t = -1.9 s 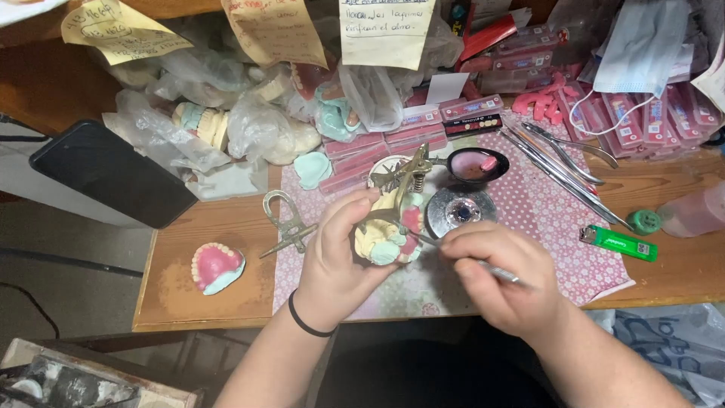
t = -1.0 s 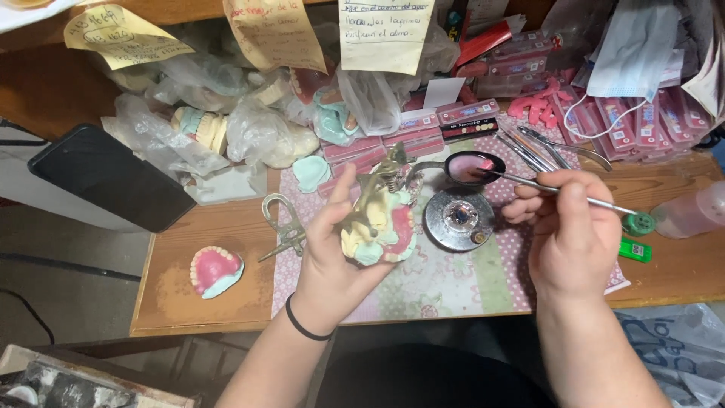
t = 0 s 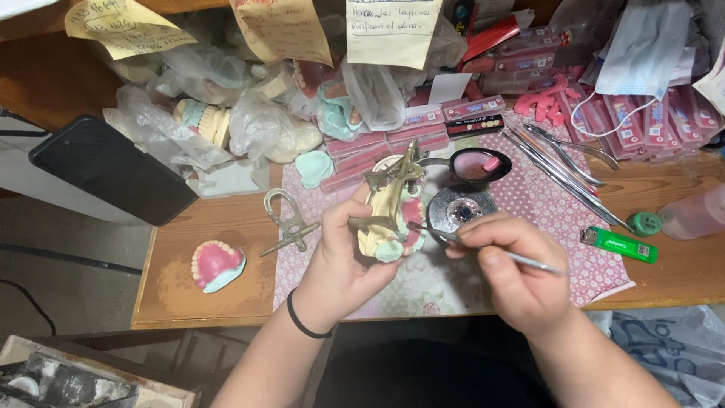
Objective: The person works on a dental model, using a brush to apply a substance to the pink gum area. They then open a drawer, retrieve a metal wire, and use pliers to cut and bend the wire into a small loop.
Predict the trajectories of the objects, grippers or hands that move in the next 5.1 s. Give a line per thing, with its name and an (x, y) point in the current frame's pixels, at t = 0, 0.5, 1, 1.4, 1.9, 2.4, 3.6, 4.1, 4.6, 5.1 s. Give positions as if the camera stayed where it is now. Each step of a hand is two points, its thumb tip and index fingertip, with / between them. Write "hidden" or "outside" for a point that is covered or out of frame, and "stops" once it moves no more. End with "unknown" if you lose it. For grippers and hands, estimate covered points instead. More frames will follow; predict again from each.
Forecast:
dental model on metal articulator: (391, 213) (392, 215) (387, 217) (385, 213) (392, 220) (392, 224) (393, 233) (395, 236) (391, 236) (397, 240)
metal wax spatula with dark tip: (489, 249) (470, 280) (562, 186) (560, 188) (486, 251) (477, 269) (491, 236) (533, 230) (556, 184) (497, 229)
left hand: (399, 257)/(366, 214) (395, 256)/(366, 223) (403, 262)/(357, 199) (403, 262)/(354, 174) (400, 271)/(369, 181) (403, 269)/(368, 182) (403, 273)/(376, 203) (409, 274)/(376, 204) (407, 268)/(367, 197) (381, 267)/(382, 216)
right hand: (486, 251)/(467, 242) (460, 283)/(449, 271) (578, 174)/(555, 176) (577, 179)/(553, 179) (477, 249)/(462, 245) (465, 266)/(455, 260) (487, 233)/(470, 229) (519, 219)/(505, 218) (564, 173)/(547, 175) (493, 227)/(478, 224)

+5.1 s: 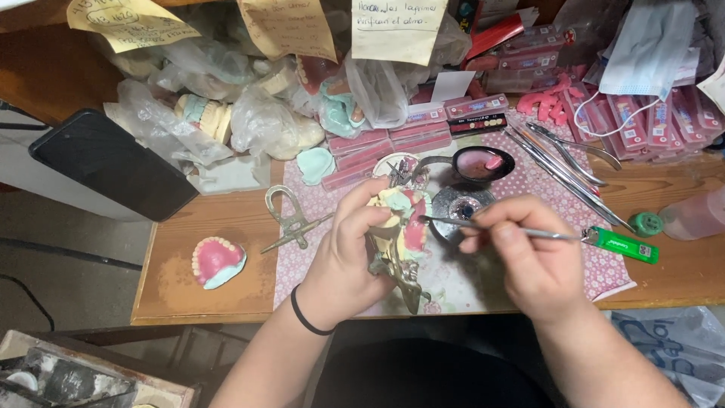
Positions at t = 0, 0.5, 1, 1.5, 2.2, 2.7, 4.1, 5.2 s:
dental model on metal articulator: (399, 238) (403, 240) (398, 232) (394, 231) (397, 234) (393, 232) (395, 233) (384, 227)
metal wax spatula with dark tip: (501, 228) (484, 246) (563, 185) (543, 205) (478, 238) (557, 188) (477, 241) (535, 226)
left hand: (383, 265)/(384, 214) (378, 265)/(388, 221) (394, 258)/(381, 209) (402, 246)/(379, 211) (387, 246)/(384, 219) (397, 243)/(379, 217) (397, 241)/(381, 208) (394, 250)/(360, 183)
right hand: (497, 226)/(481, 223) (474, 244)/(460, 237) (577, 176)/(553, 177) (545, 196)/(524, 196) (471, 239)/(457, 232) (564, 177)/(543, 177) (475, 243)/(460, 232) (534, 216)/(520, 214)

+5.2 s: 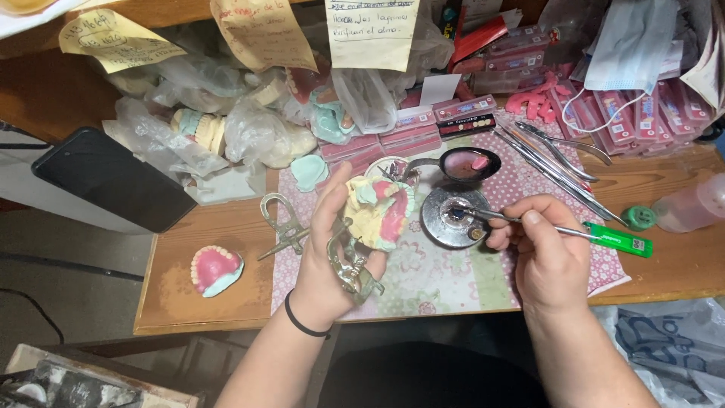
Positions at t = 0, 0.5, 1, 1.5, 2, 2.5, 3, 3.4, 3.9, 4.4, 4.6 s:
dental model on metal articulator: (372, 229) (372, 228) (373, 232) (376, 233) (387, 236) stops
metal wax spatula with dark tip: (527, 223) (527, 222) (527, 223) (526, 223) (496, 250) (470, 254) (470, 253) stops
left hand: (383, 252)/(347, 187) (383, 251)/(349, 188) (385, 251)/(356, 195) (384, 250)/(361, 197) (356, 261)/(373, 204) (388, 249)/(373, 206) (355, 261)/(373, 205) (382, 256)/(374, 206) (381, 255)/(375, 204) (362, 260)/(374, 201) (362, 261)/(374, 200)
right hand: (526, 214)/(512, 213) (529, 214)/(515, 213) (530, 216)/(516, 215) (529, 216)/(515, 215) (487, 247)/(468, 241) (463, 255)/(446, 248) (461, 255)/(443, 247) (460, 251)/(443, 246) stops

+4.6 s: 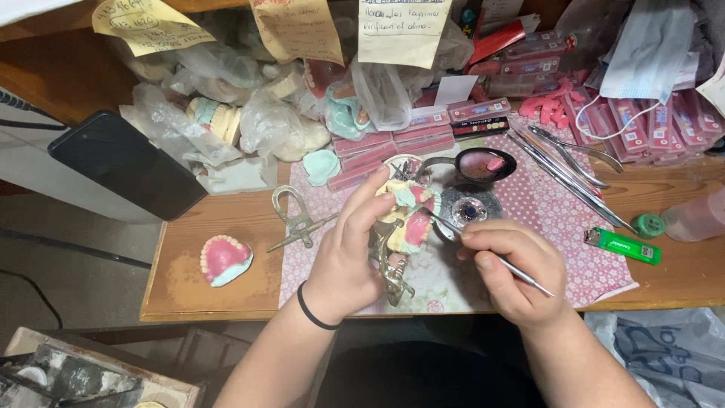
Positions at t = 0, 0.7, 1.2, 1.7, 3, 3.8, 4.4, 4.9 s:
dental model on metal articulator: (402, 232) (400, 232) (401, 232) (401, 232) (427, 263) (408, 249) (418, 249) (422, 245)
metal wax spatula with dark tip: (487, 250) (483, 261) (492, 256) (566, 206) (543, 234) stops
left hand: (375, 256)/(394, 195) (378, 248)/(389, 195) (403, 250)/(388, 197) (402, 250)/(379, 196) (408, 298)/(383, 219) (389, 294)/(358, 214) (390, 292)/(369, 224) (392, 288)/(345, 204)
right hand: (476, 254)/(460, 240) (478, 262)/(461, 251) (487, 257)/(469, 246) (568, 201)/(561, 194) (549, 241)/(538, 233) (586, 186)/(568, 179) (595, 200)/(569, 189) (617, 209)/(610, 192)

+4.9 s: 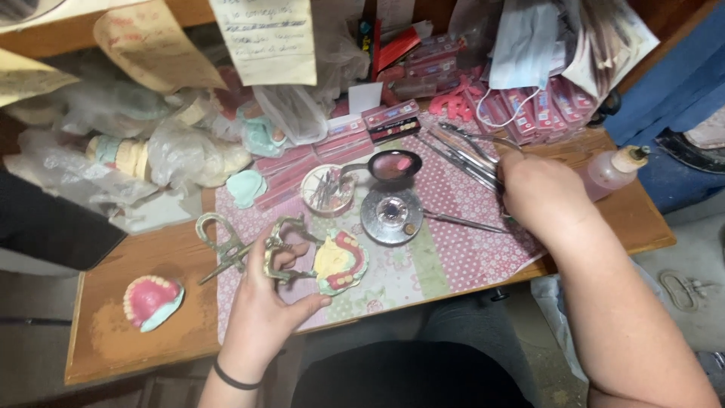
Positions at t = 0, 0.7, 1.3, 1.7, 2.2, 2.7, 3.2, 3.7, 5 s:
double-ended steel wax carver: hidden hidden (465, 233) (467, 281) (409, 345) (399, 349) (384, 347) (458, 286) hidden
left hand: (329, 300)/(271, 225) (295, 311)/(238, 274) (328, 305)/(315, 277) (339, 299)/(324, 276) (349, 289)/(344, 275) (348, 287)/(344, 276) (350, 287)/(345, 278) (348, 290)/(343, 275) (356, 273)/(343, 272)
right hand: (521, 189)/(514, 174) (526, 178)/(532, 160) (448, 259)/(448, 249) (438, 281)/(450, 275) (365, 310)/(381, 321) (358, 313)/(374, 326) (349, 309)/(359, 319) (401, 276)/(411, 285) (484, 222)/(467, 223)

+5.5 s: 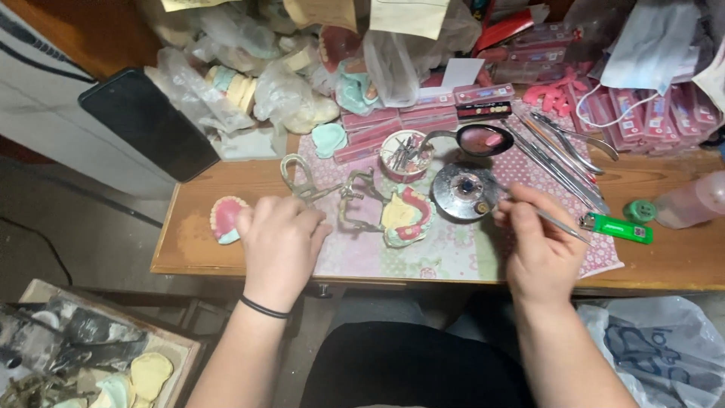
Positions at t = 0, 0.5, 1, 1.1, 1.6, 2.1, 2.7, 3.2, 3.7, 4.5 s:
metal wax spatula with dark tip: (538, 213) (524, 217) (520, 229) (498, 254) (470, 274) (471, 271) (457, 282) (453, 279) (462, 277) (462, 276)
left hand: (324, 227)/(321, 221) (328, 222)/(320, 216) (418, 245)/(413, 221) (420, 246)/(416, 221) (415, 241)/(414, 227) (415, 242)/(414, 228) stops
right hand: (515, 205)/(513, 194) (517, 211)/(502, 201) (509, 218)/(495, 194) (474, 247)/(469, 226) (452, 259)/(439, 257) (453, 254)/(439, 257) (439, 265)/(426, 260) (438, 260)/(422, 255) (442, 258)/(429, 257) (444, 254)/(427, 256)

